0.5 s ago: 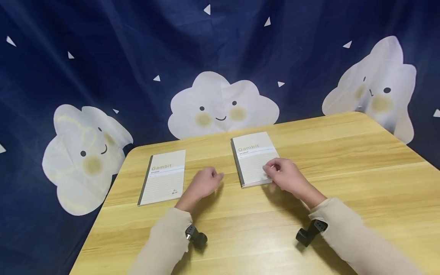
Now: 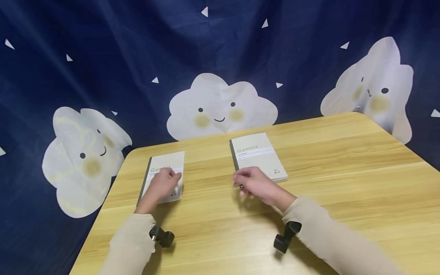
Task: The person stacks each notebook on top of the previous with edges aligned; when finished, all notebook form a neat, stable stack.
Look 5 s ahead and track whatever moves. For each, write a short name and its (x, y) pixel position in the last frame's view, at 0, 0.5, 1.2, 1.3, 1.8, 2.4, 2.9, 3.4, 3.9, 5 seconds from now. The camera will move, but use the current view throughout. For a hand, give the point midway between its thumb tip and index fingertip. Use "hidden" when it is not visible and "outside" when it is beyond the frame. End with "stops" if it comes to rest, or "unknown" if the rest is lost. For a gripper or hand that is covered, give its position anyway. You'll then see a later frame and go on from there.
white notebook with gray spine: (164, 175) (164, 175) (164, 175) (164, 175) (164, 178) (163, 178) (164, 179) (163, 178) (170, 173) (216, 157)
left hand: (176, 178) (142, 189) (136, 197) (136, 196) (135, 196) (136, 197) (139, 199) (141, 198) (147, 190) (194, 175)
right hand: (231, 179) (203, 194) (178, 203) (176, 203) (173, 204) (172, 200) (173, 200) (176, 196) (185, 195) (236, 180)

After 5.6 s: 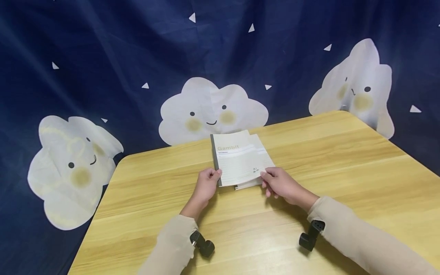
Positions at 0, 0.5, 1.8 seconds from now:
left hand: (217, 176) (228, 176) unknown
right hand: (261, 179) (270, 178) unknown

